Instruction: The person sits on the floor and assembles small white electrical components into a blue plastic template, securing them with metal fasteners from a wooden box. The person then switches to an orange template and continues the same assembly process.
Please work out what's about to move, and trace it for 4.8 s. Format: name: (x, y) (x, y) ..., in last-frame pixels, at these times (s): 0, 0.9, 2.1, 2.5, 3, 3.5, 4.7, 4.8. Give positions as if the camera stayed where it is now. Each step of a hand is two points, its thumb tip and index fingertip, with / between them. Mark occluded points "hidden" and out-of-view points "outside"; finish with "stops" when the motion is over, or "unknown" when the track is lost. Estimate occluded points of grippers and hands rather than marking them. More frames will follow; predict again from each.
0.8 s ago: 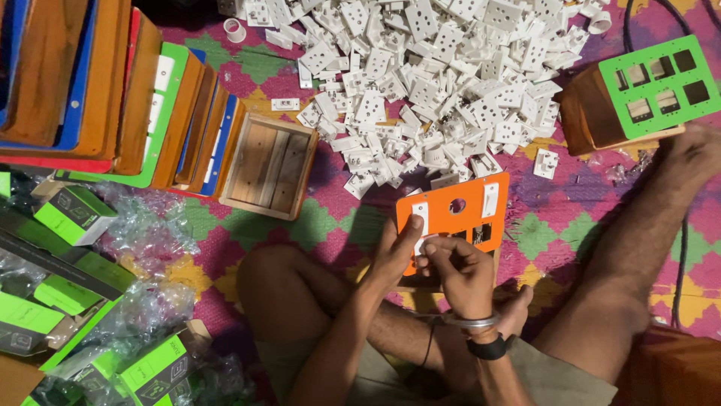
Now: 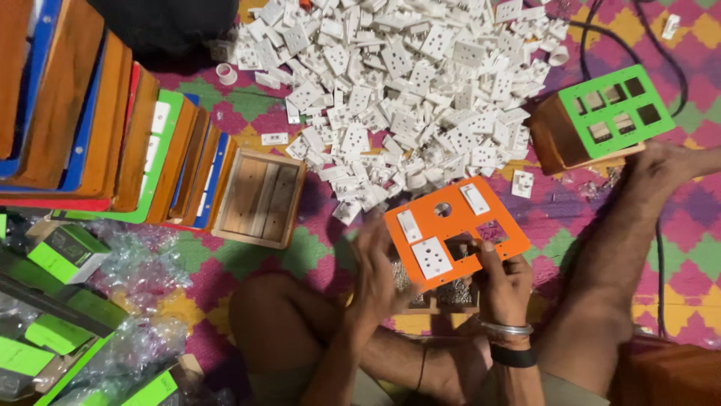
orange plastic switchboard plate: (456, 232) (439, 211) (388, 189) (400, 193) (426, 203) (430, 204) (424, 203) (421, 203)
left hand: (418, 275)/(389, 224) (391, 238)/(396, 215) (354, 221)/(354, 209) (363, 224)/(364, 210) (384, 237)/(387, 222) (392, 241)/(396, 229) (386, 237)/(388, 225) (386, 238)/(388, 227)
right hand: (488, 245)/(477, 244) (414, 203)/(420, 197) (400, 284)/(394, 263) (412, 278)/(413, 277) (422, 234)/(419, 234) (422, 239)/(422, 239) (406, 239)/(414, 233) (402, 242)/(412, 239)

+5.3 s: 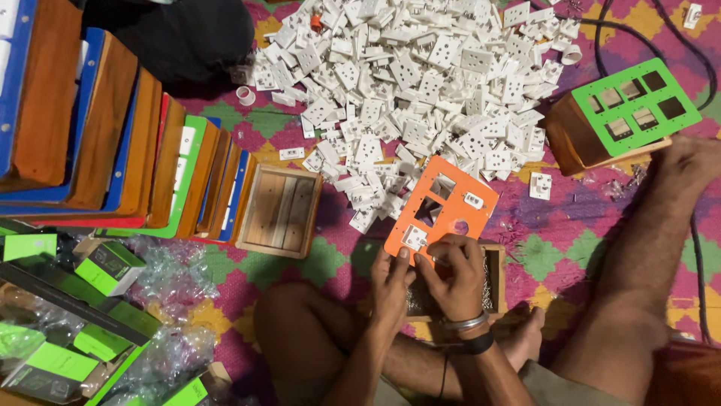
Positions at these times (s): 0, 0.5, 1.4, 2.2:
orange plastic switchboard plate: (442, 212) (435, 208) (425, 206) (454, 217)
left hand: (404, 251)/(406, 241) (394, 246)/(395, 232) (390, 240)/(394, 226) (419, 250)/(420, 233)
right hand: (419, 256)/(433, 244) (431, 267)/(443, 260) (436, 304)/(434, 292) (449, 250)/(451, 244)

